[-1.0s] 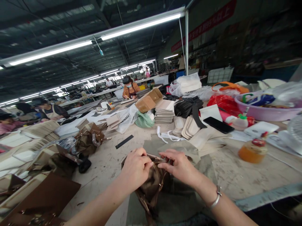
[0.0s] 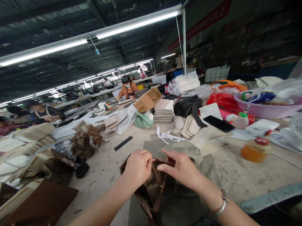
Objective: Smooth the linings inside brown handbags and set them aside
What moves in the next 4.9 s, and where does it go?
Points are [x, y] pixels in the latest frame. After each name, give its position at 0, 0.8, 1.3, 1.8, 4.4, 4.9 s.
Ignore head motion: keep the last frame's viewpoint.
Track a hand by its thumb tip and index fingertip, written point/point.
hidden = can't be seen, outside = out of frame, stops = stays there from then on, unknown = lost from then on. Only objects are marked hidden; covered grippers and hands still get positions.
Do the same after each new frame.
brown handbag with satin lining: [153, 187] [154, 186] [156, 184] [158, 188] hidden [154, 202]
right hand: [159, 166]/[159, 156] [163, 161]/[165, 169] [161, 162]/[164, 166] [157, 161]/[160, 165] unknown

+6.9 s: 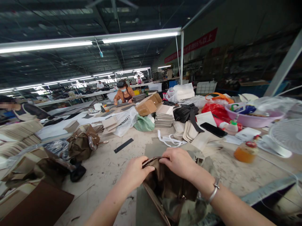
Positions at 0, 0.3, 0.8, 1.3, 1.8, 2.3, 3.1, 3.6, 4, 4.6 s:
brown handbag with satin lining: [170, 190] [169, 192] [148, 181] [167, 214] [171, 214] [172, 209] [173, 203] [170, 205] stops
left hand: [152, 168]/[150, 167] [152, 171]/[150, 163] [121, 154]/[132, 133] [142, 188]/[148, 161] [155, 174]/[157, 172] [154, 171]/[154, 168] [152, 166]/[153, 169] [152, 171]/[149, 157] [149, 170]/[151, 175] [149, 169]/[150, 173]
right hand: [161, 160]/[164, 161] [159, 161]/[160, 161] [150, 146]/[154, 146] [164, 171]/[167, 173] [166, 170]/[169, 173] [166, 169]/[169, 173] [163, 166]/[167, 169] [161, 164]/[165, 170] [160, 165]/[165, 171] [160, 170]/[158, 158]

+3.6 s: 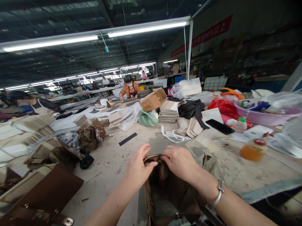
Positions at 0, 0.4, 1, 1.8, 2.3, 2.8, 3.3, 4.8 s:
brown handbag with satin lining: [170, 193] [167, 194] [169, 193] [171, 196] [173, 197] [173, 196] [171, 194] [177, 197]
left hand: [154, 162]/[152, 149] [151, 161]/[154, 166] [151, 160]/[153, 164] [155, 161]/[152, 168] [154, 160]/[154, 167] [155, 159]/[158, 161] [155, 160]/[156, 161] unknown
right hand: [163, 156]/[167, 162] [162, 157]/[167, 163] [162, 161]/[160, 151] [165, 157]/[161, 160] [167, 158]/[165, 160] [167, 157]/[161, 158] [163, 156]/[164, 160] outside/[184, 207]

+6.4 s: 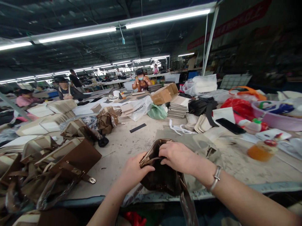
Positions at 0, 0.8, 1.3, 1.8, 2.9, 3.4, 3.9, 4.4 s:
brown handbag with satin lining: [161, 171] [167, 168] [165, 167] [167, 168] [169, 168] [170, 168] [172, 168] [174, 168]
left hand: [153, 168]/[152, 156] [145, 174]/[148, 168] [142, 174]/[143, 168] [142, 175]/[145, 169] [143, 177]/[149, 173] [143, 177]/[151, 171] [144, 176]/[150, 171] [147, 177]/[151, 172]
right hand: [163, 162]/[162, 159] [156, 168]/[158, 173] [156, 170]/[153, 169] [157, 169]/[150, 170] [156, 167]/[151, 165] [157, 169]/[158, 168] [158, 167]/[155, 166] [159, 167]/[157, 166]

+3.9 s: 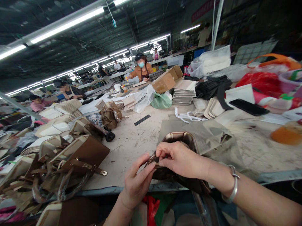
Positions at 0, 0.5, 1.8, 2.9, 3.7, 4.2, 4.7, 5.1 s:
left hand: [150, 170]/[155, 165] [152, 171]/[156, 166] [153, 169]/[157, 165] [154, 167]/[158, 162] [154, 165]/[148, 148] [155, 164]/[154, 158] [155, 164]/[157, 160] [155, 164]/[158, 161]
right hand: [163, 161]/[160, 160] [165, 161]/[161, 160] [165, 162]/[162, 165] [165, 160]/[161, 164] [164, 159]/[165, 164] [163, 161]/[160, 162] [162, 158]/[159, 158] [165, 159]/[164, 163]

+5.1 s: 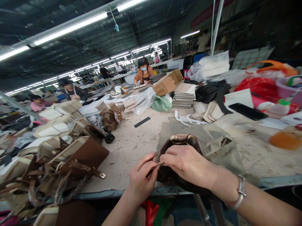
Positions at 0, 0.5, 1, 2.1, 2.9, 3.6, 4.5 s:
left hand: [155, 167]/[158, 164] [153, 168]/[159, 165] [155, 167]/[159, 161] [153, 166]/[157, 163] [154, 168]/[158, 167] [157, 168]/[160, 167] [154, 159]/[150, 142]
right hand: [165, 162]/[164, 166] [171, 163]/[166, 167] [171, 163]/[161, 163] [167, 158]/[164, 160] [165, 158]/[163, 157] [166, 164]/[163, 166] [162, 149]/[165, 155]

